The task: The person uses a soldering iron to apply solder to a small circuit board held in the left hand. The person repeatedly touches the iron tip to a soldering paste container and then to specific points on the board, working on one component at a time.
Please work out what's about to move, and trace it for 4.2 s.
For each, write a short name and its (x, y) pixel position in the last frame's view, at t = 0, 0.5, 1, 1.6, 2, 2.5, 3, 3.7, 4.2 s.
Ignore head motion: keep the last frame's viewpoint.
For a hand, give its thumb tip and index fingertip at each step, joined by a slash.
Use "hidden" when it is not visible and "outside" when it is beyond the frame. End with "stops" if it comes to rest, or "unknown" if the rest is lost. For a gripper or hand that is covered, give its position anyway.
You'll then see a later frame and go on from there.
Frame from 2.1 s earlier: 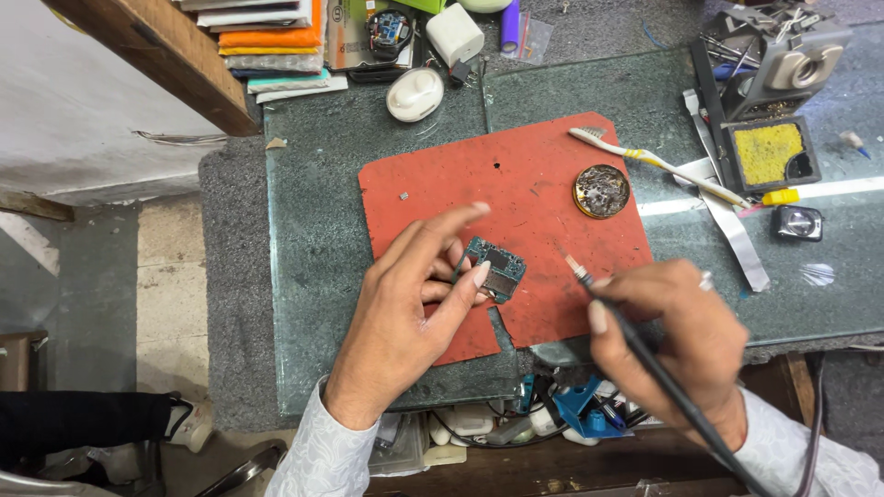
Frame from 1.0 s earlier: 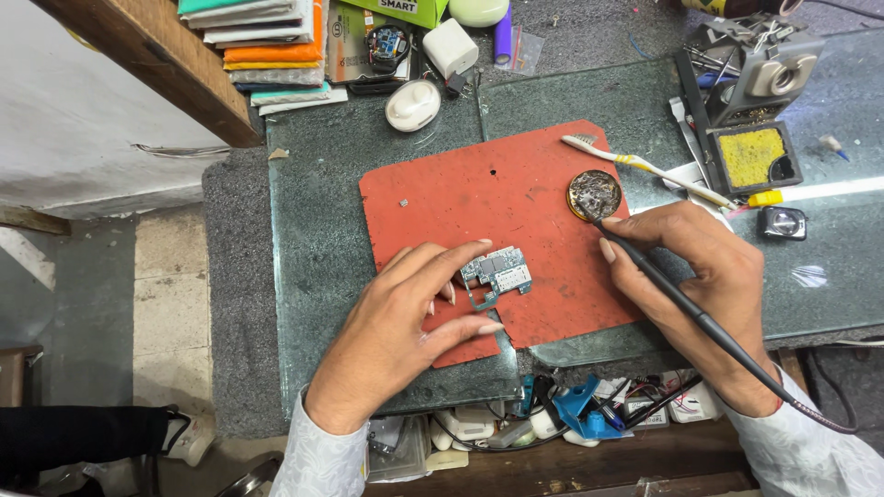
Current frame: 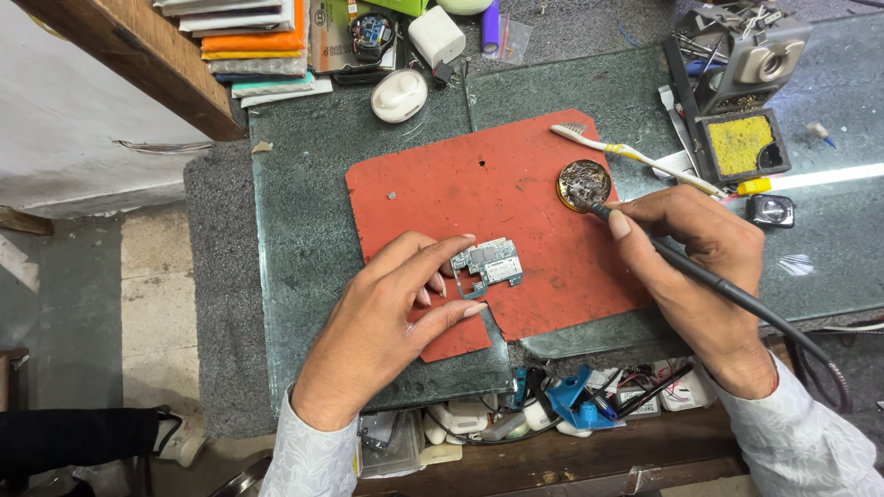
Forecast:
black soldering iron: (687, 266) (680, 286) (656, 310) (655, 314) (657, 312) (651, 329) (645, 331) (643, 336) (642, 342)
left hand: (479, 316)/(475, 240) (482, 311)/(472, 240) (463, 296)/(479, 230) (464, 267)/(473, 207) (528, 298)/(464, 198) (494, 312)/(469, 220) (495, 309)/(476, 231) unknown
right hand: (619, 219)/(620, 209) (620, 243)/(627, 226) (575, 294)/(576, 272) (586, 295)/(581, 273) (582, 290)/(575, 269) (565, 306)/(567, 287) (559, 307)/(561, 289) (555, 310)/(559, 292) (553, 312)/(557, 294)

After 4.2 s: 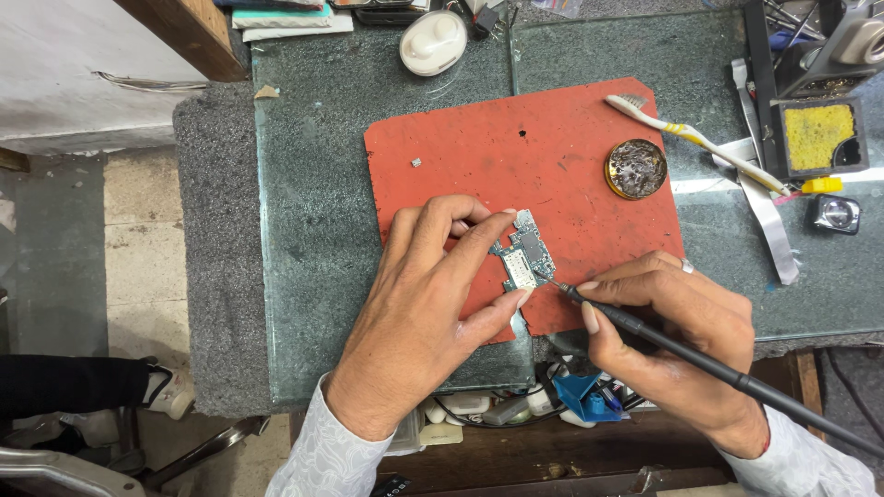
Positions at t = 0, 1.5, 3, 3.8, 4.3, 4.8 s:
small circuit board: (524, 253) (520, 272) stops
left hand: (524, 305)/(511, 216) (545, 317)/(500, 238) (532, 311)/(502, 254) stops

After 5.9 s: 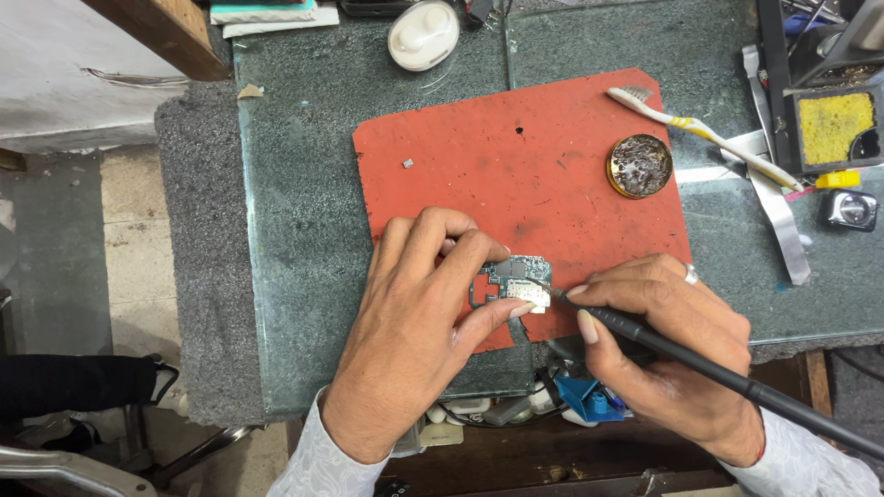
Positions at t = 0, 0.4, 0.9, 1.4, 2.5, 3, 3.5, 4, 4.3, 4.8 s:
small circuit board: (515, 282) (514, 283) (514, 282) (515, 282) (508, 273) (508, 274) (510, 277) (522, 270) stops
black soldering iron: (693, 363) (695, 365) (694, 366) (713, 369) (770, 320) (769, 328) (794, 341) (704, 383) (690, 381) (669, 372)
left hand: (527, 318)/(496, 261) (527, 318)/(498, 261) (527, 317)/(498, 260) (528, 317)/(497, 261) (530, 304)/(482, 259) (521, 331)/(485, 259) (502, 338)/(487, 258) (536, 327)/(486, 266) (529, 311)/(509, 222) (526, 305)/(512, 224)
right hand: (582, 312)/(589, 293) (583, 311)/(590, 291) (581, 312)/(589, 293) (607, 313)/(615, 293) (673, 237)/(677, 209) (668, 241)/(674, 212) (708, 240)/(717, 209) (608, 308)/(609, 275) (591, 311)/(589, 280) (570, 304)/(570, 277)

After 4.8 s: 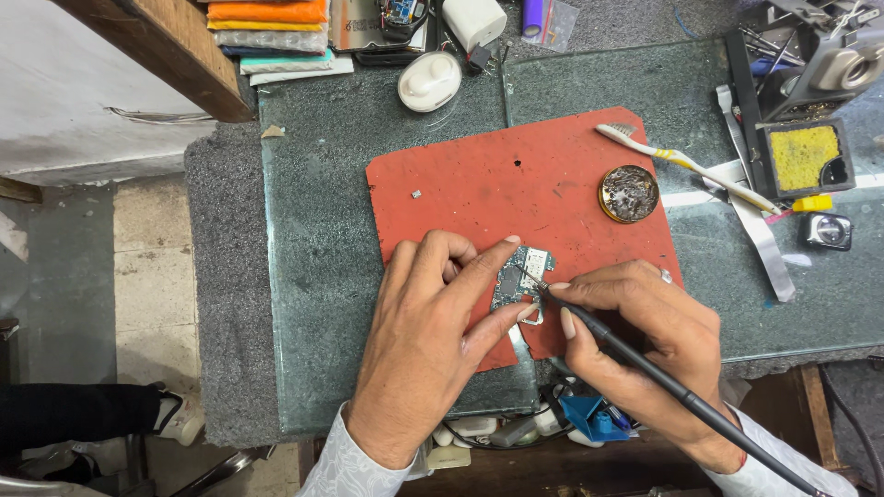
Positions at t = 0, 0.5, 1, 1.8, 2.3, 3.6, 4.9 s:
black soldering iron: (660, 377) (661, 377) (660, 377) (659, 377) (660, 377) (665, 392) (633, 393)
left hand: (525, 317)/(510, 242) (527, 319)/(511, 242) (529, 318)/(509, 241) (527, 318)/(511, 243) (529, 318)/(510, 245) (528, 307)/(487, 258) (522, 313)/(511, 226)
right hand: (566, 316)/(565, 290) (569, 315)/(568, 290) (569, 316)/(567, 290) (568, 315)/(567, 291) (568, 315)/(567, 292) (580, 318)/(586, 296) (553, 325)/(562, 297)

